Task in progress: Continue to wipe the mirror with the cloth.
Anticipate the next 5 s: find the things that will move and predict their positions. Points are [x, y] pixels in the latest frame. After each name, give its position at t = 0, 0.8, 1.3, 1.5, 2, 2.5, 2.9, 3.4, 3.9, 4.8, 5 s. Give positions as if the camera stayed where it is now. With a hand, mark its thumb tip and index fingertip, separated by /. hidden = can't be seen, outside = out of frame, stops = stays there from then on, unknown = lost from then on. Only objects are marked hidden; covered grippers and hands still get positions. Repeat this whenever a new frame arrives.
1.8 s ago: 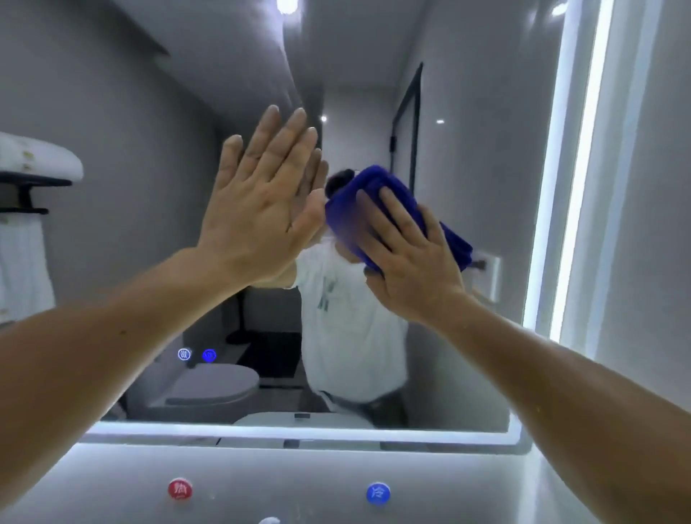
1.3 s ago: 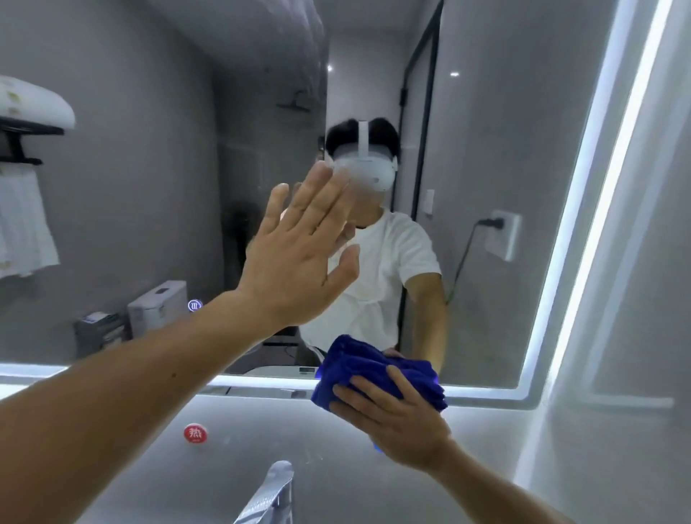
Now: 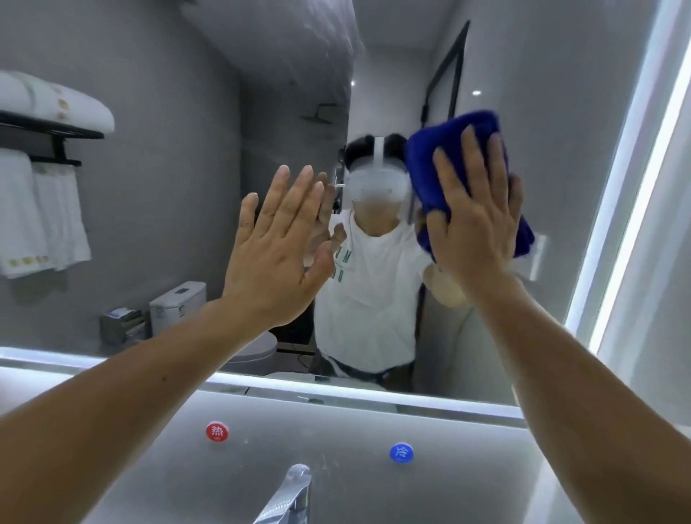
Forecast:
folded blue cloth: [464, 184] [366, 247] [343, 204] [287, 70] [329, 221] [343, 65] [376, 87] [364, 54] outside outside outside
left hand: [328, 237]/[316, 179] [379, 284]/[364, 232] [376, 209]/[366, 145] [317, 58]/outside [345, 248]/[386, 210] [379, 84]/outside [402, 112]/[436, 40] [401, 68]/outside outside outside outside
right hand: [439, 204]/[444, 149] [396, 288]/[387, 231] [431, 242]/[446, 190] [423, 216]/[443, 157] [389, 241]/[413, 192] [420, 122]/[455, 61] [474, 137]/[502, 86] [452, 93]/[481, 30] [454, 45]/outside outside outside

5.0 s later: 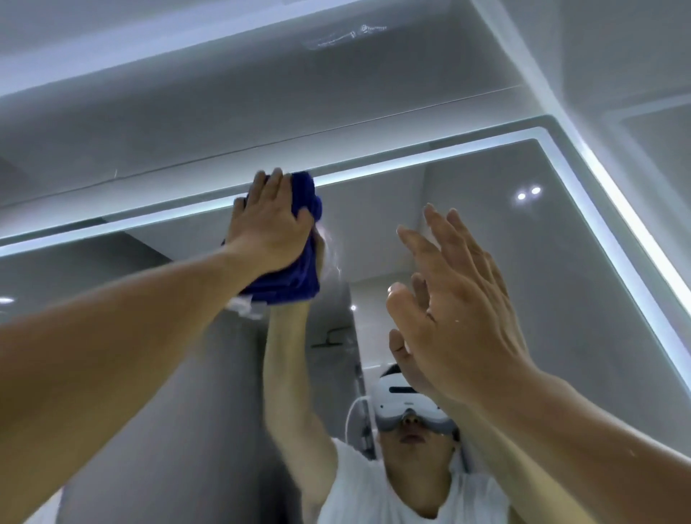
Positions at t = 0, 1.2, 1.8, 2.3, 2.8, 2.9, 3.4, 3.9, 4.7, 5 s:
folded blue cloth: [281, 240] [277, 343] [278, 278] [323, 518] [351, 351] [371, 447] [325, 455] outside outside outside
left hand: [302, 205]/[282, 172] [312, 352]/[316, 292] [310, 268]/[293, 217] outside/[394, 497] [400, 362]/[388, 295] [428, 485]/[430, 401] [377, 480]/[376, 398] outside outside outside
right hand: [396, 286]/[398, 223] [363, 330]/[362, 263] [373, 353]/[371, 288] [404, 418]/[394, 337] [486, 420]/[467, 334] [503, 427]/[481, 342] [482, 513]/[456, 413] outside/[466, 479] outside outside

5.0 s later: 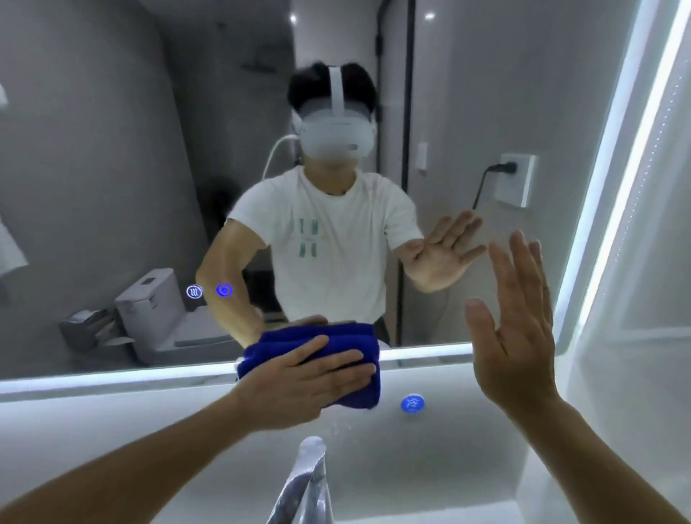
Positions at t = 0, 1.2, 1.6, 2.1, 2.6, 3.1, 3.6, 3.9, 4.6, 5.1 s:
folded blue cloth: [315, 362] [337, 324] [284, 331] [129, 343] [258, 364] [61, 329] [99, 281] [114, 293] [156, 164] [254, 176]
left hand: [318, 384]/[361, 362] [346, 351]/[376, 310] [296, 356]/[322, 313] [152, 366]/[174, 329] [272, 399]/[303, 361] [97, 350]/[93, 309] [133, 272]/[91, 237] [152, 277]/[118, 243] [197, 166]/[152, 108] [294, 188]/[267, 121]
right hand: [477, 298]/[496, 243] [474, 322]/[489, 273] [416, 327]/[439, 276] [306, 323]/[332, 270] [333, 316]/[356, 268] [293, 314]/[304, 261] [283, 314]/[307, 253] [292, 327]/[319, 270] [314, 315]/[339, 255] [358, 311]/[383, 250]

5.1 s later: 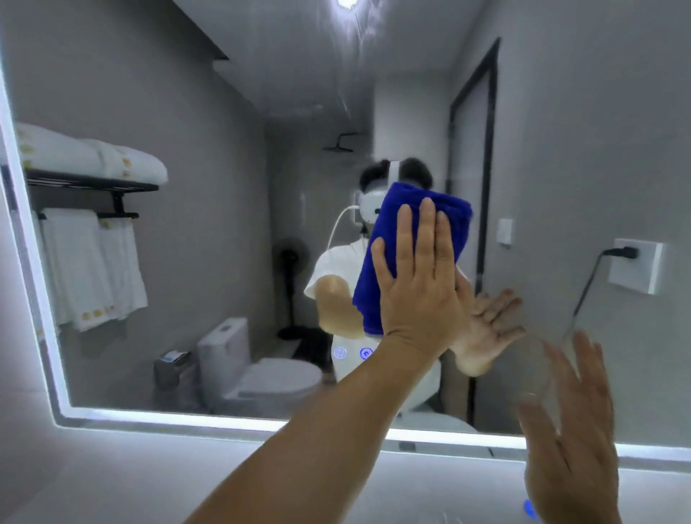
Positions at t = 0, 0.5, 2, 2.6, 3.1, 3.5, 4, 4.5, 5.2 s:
folded blue cloth: [412, 257] [260, 282] [302, 233] [330, 147] [405, 232] [356, 75] [401, 59] [426, 84] outside
left hand: [447, 268]/[433, 215] [290, 287]/[264, 248] [338, 242]/[314, 187] [373, 150]/[342, 89] [419, 271]/[461, 224] [400, 80]/[377, 7] [440, 68]/[449, 14] [466, 98]/[480, 51] outside
right hand: [530, 393]/[546, 334] [474, 403]/[489, 345] [454, 330]/[478, 268] [494, 260]/[517, 201] [535, 237]/[559, 173] [524, 208]/[545, 144] [510, 203]/[529, 136] [546, 114]/[574, 26] [533, 53]/outside

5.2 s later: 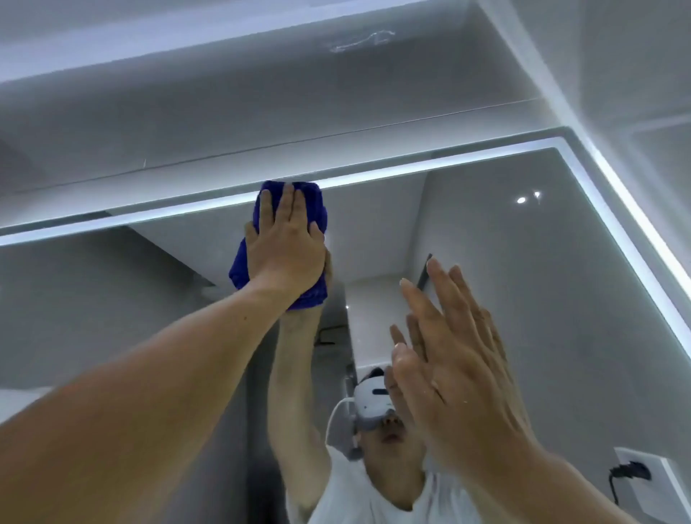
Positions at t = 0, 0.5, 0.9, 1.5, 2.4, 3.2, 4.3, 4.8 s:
folded blue cloth: [284, 244] [331, 210] [248, 221] [278, 241] [216, 278] [152, 376] [108, 448] outside
left hand: [308, 223]/[293, 189] [355, 188]/[353, 156] [265, 193]/[251, 164] [301, 218]/[296, 185] [243, 261]/[232, 224] [175, 404]/[204, 356] [147, 455]/[144, 396] outside
right hand: [401, 347]/[400, 274] [394, 243]/[404, 195] [364, 253]/[371, 205] [336, 274]/[340, 211] [334, 318]/[341, 255] [222, 380]/[251, 299] [248, 486]/[268, 403] outside/[262, 489]

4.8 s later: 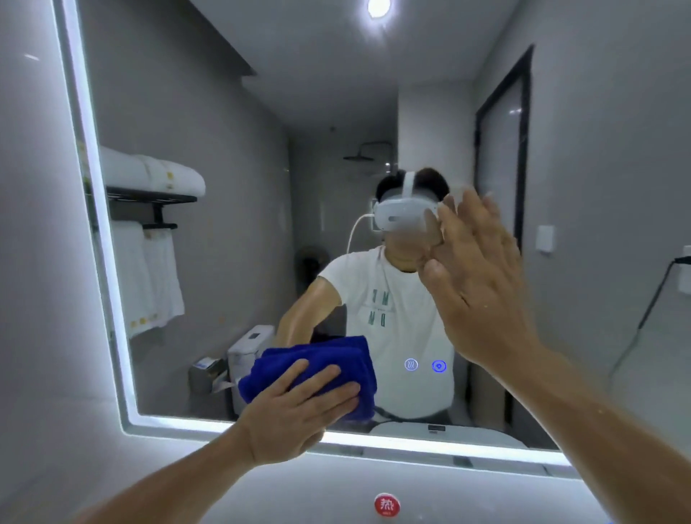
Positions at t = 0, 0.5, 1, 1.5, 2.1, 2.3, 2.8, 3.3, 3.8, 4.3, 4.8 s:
folded blue cloth: [311, 380] [298, 263] [319, 371] [295, 289] [315, 421] [269, 369] [230, 360] [239, 296] [242, 417] [116, 372] [183, 300]
left hand: [324, 410]/[355, 389] [318, 288]/[342, 254] [335, 395]/[358, 372] [317, 316]/[342, 288] [307, 437]/[349, 444] [266, 376]/[301, 390] [261, 384]/[250, 347] [256, 321]/[268, 289] [251, 438]/[271, 424] [118, 362]/[79, 357] [207, 326]/[211, 293]
right hand: [437, 257]/[443, 201] [433, 264]/[447, 199] [432, 267]/[444, 202] [416, 264]/[427, 202] [382, 289]/[402, 237] [367, 286]/[382, 235] [311, 297]/[324, 240] [290, 291]/[304, 242] [287, 310]/[303, 267] [254, 318]/[268, 271] [239, 314]/[249, 264]

